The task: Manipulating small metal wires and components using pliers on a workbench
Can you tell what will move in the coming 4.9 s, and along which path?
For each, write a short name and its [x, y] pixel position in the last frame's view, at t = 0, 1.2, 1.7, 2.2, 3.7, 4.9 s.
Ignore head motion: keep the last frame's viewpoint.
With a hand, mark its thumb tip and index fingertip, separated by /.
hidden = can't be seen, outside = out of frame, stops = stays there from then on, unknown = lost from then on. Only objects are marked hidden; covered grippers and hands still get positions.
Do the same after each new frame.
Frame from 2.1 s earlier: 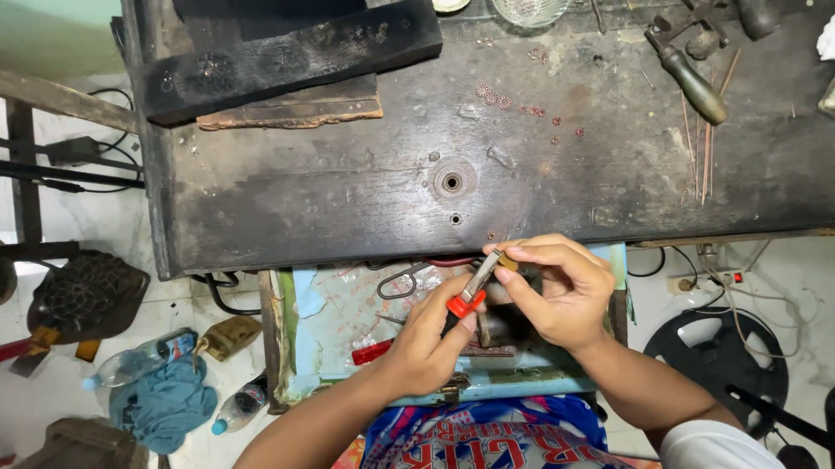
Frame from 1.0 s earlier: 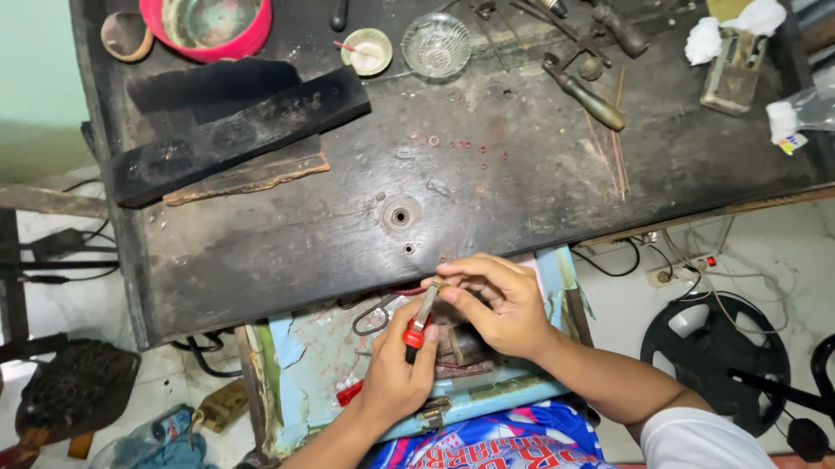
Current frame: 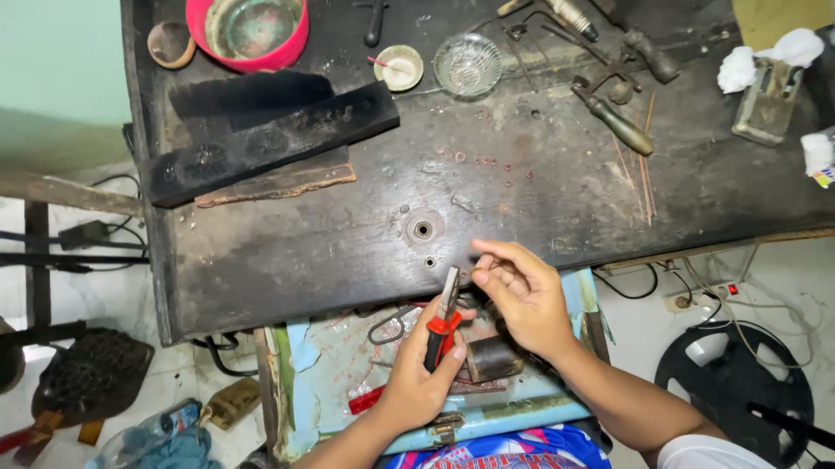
red and black handled pliers: [444, 319] [444, 321] [441, 322] [439, 323] [451, 337] [451, 351]
small brass plate: [471, 274] [467, 279] [463, 280] [462, 279] [472, 298] hidden
left hand: [462, 345]/[455, 294] [453, 337]/[449, 294] [450, 334]/[445, 292] [446, 336]/[447, 294] [460, 362]/[471, 358] [463, 371]/[469, 372]
right hand: [477, 277]/[475, 246] [467, 290]/[475, 274] [464, 291]/[471, 276] [461, 287]/[468, 280] [469, 312]/[471, 292] [467, 333]/[472, 311]

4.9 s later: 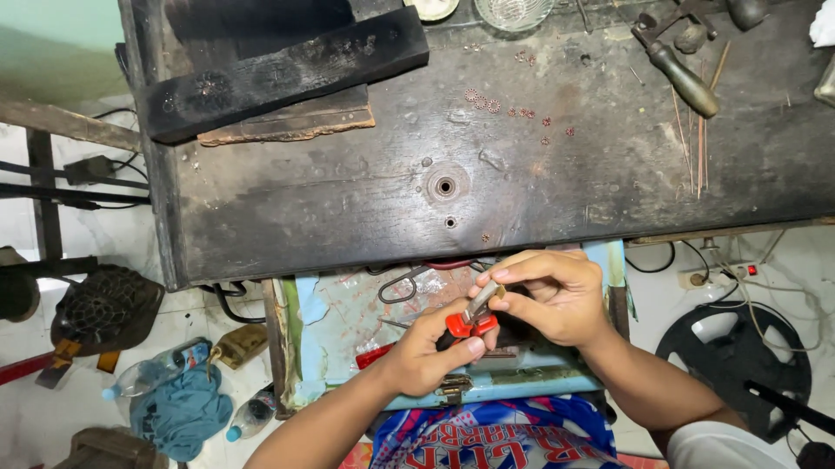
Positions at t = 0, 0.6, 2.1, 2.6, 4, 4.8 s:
red and black handled pliers: [471, 319] [471, 321] [472, 315] [468, 312] [433, 276] [708, 224]
small brass plate: hidden hidden hidden hidden [448, 224] [750, 142]
left hand: [483, 341]/[488, 343] [483, 343]/[488, 340] [485, 339]/[493, 333] [483, 334]/[483, 334] [456, 299]/[418, 246] [367, 295]/[369, 290]
right hand: [490, 302]/[498, 280] [492, 303]/[500, 289] [491, 295]/[496, 281] [489, 291]/[495, 269] [455, 303]/[455, 250] [715, 245]/[689, 223]

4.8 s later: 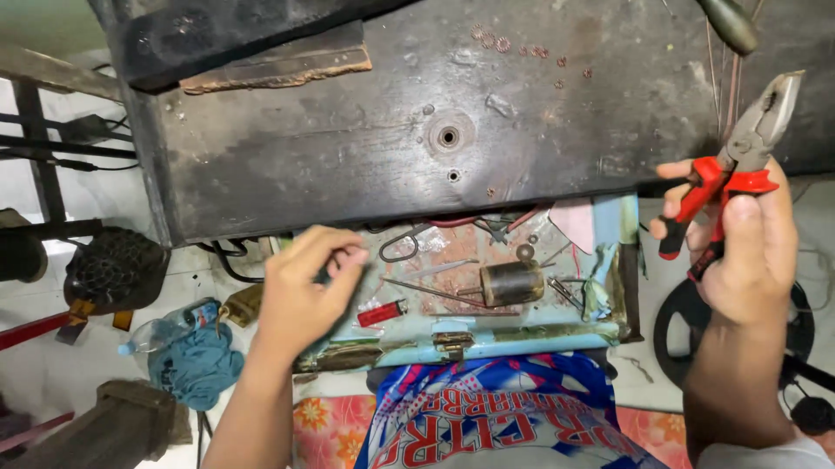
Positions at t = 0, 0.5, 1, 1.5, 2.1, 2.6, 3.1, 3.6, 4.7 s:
red and black handled pliers: [733, 172] [776, 177] [753, 185] [696, 183] [584, 201] stops
small brass plate: [793, 74] [817, 85] outside [773, 93] [606, 151] [600, 167] [596, 165] [596, 162] [594, 150]
left hand: [362, 251]/[364, 247] [414, 283]/[396, 286] [440, 273]/[427, 263] [396, 204]/[396, 204] [394, 203]/[400, 227] [401, 201]/[395, 229] [401, 202]/[400, 223] [403, 200]/[400, 225] outside
right hand: [741, 194]/[712, 172] [731, 191]/[721, 163] [702, 197]/[699, 198] [641, 199]/[650, 193] [546, 221]/[554, 211] [548, 222]/[556, 216] [549, 218]/[561, 222] [546, 219]/[554, 211] [549, 217]/[556, 212]

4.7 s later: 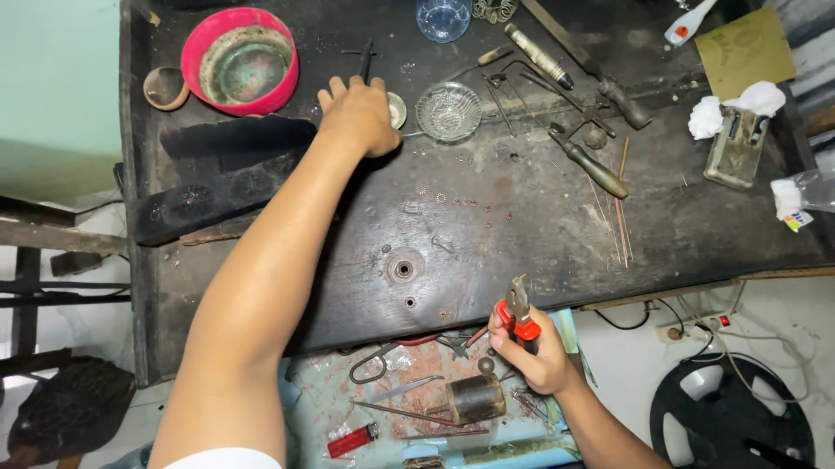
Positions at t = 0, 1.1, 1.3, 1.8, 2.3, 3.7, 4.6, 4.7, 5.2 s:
red and black handled pliers: [518, 320] [519, 318] [519, 318] [519, 319] [520, 319] [518, 318] [527, 310] [529, 308] [598, 308]
small brass plate: [522, 278] [528, 275] [528, 275] [528, 274] [530, 275] [522, 274] [545, 256] [549, 254] [620, 249]
small round dish of white paste: [391, 111] [404, 310] [408, 309] [416, 310] [419, 316] [389, 111] stops
left hand: [395, 137]/[376, 95] [426, 339]/[403, 274] [430, 337]/[407, 274] [437, 337]/[413, 274] [443, 340]/[419, 277] [408, 165]/[399, 128] [268, 306]/[265, 309] [283, 311]/[278, 312] [374, 416]/[375, 404]
right hand: [494, 335]/[500, 331] [493, 337]/[499, 330] [494, 339]/[500, 329] [493, 337]/[499, 329] [494, 339]/[499, 329] [494, 336]/[499, 330] [497, 333]/[503, 320] [499, 332]/[505, 319] [563, 323]/[573, 309]

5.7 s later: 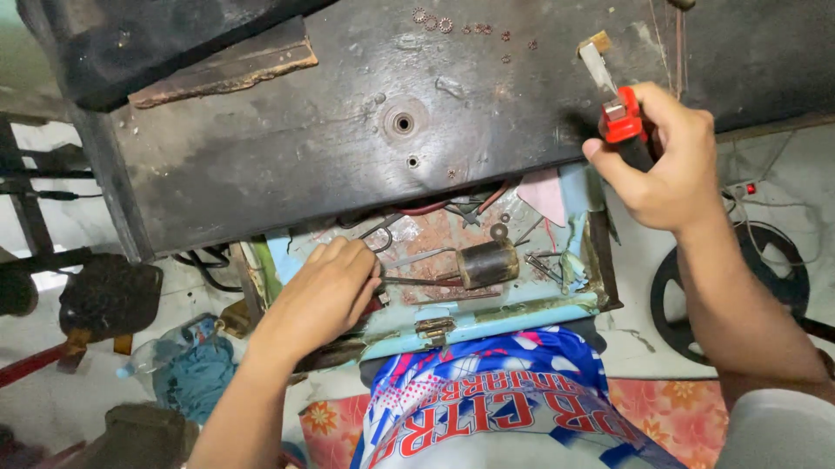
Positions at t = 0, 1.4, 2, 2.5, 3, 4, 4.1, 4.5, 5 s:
red and black handled pliers: [620, 115] [565, 130] [629, 93] [610, 162] [591, 187] [581, 187] stops
small brass plate: [598, 42] [504, 94] [590, 31] [623, 95] [606, 137] [591, 136] stops
thin reddish needle file: [459, 298] [459, 298] [446, 282] [454, 156] [482, 74] [508, 21] [515, 15] [513, 10] [477, 21]
red lighter: [374, 304] [320, 316] stops
long dark metal rod: [415, 281] [375, 254] stops
left hand: [379, 279]/[363, 281] [447, 300]/[438, 307] [430, 287]/[449, 272] [427, 171]/[442, 162] [453, 87]/[470, 85] [496, 47]/[500, 46] [507, 45]/[507, 45] [521, 51]/[516, 52] [488, 60]/[484, 63]
right hand: [591, 144]/[620, 135] [572, 159]/[579, 136] [607, 126]/[624, 102] [567, 177]/[578, 169] [555, 191]/[565, 187] stops

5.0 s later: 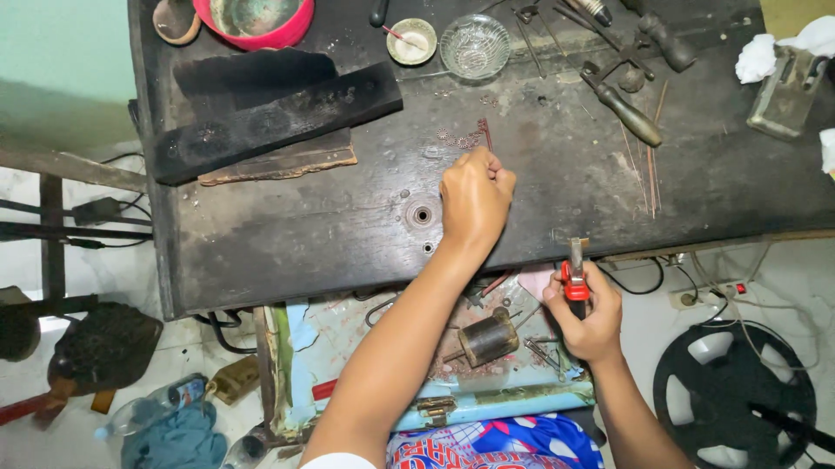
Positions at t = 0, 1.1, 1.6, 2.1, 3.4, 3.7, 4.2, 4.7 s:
red and black handled pliers: [575, 284] [544, 302] [581, 299] [502, 270] [613, 295] [667, 299] [656, 304] [656, 300]
small brass plate: [581, 242] [545, 262] [609, 260] [491, 229] [627, 249] [707, 248] [695, 253] [697, 250]
thin reddish needle file: [489, 145] [361, 222] stops
short yellowish-green stick: hidden hidden [509, 326] [427, 166] [536, 202] [538, 132] [543, 126] [444, 172]
left hand: [497, 173]/[493, 176] [472, 300]/[487, 278] [500, 331]/[506, 320] [415, 182]/[415, 173] [511, 209]/[513, 208] [517, 143]/[517, 143] [523, 135]/[521, 132] [425, 185]/[427, 180]
right hand: [548, 287]/[556, 283] [519, 310]/[526, 305] [548, 302]/[556, 297] [474, 282]/[498, 265] [577, 293]/[596, 290] [619, 288]/[638, 283] [608, 291]/[630, 292] [611, 288]/[635, 292]

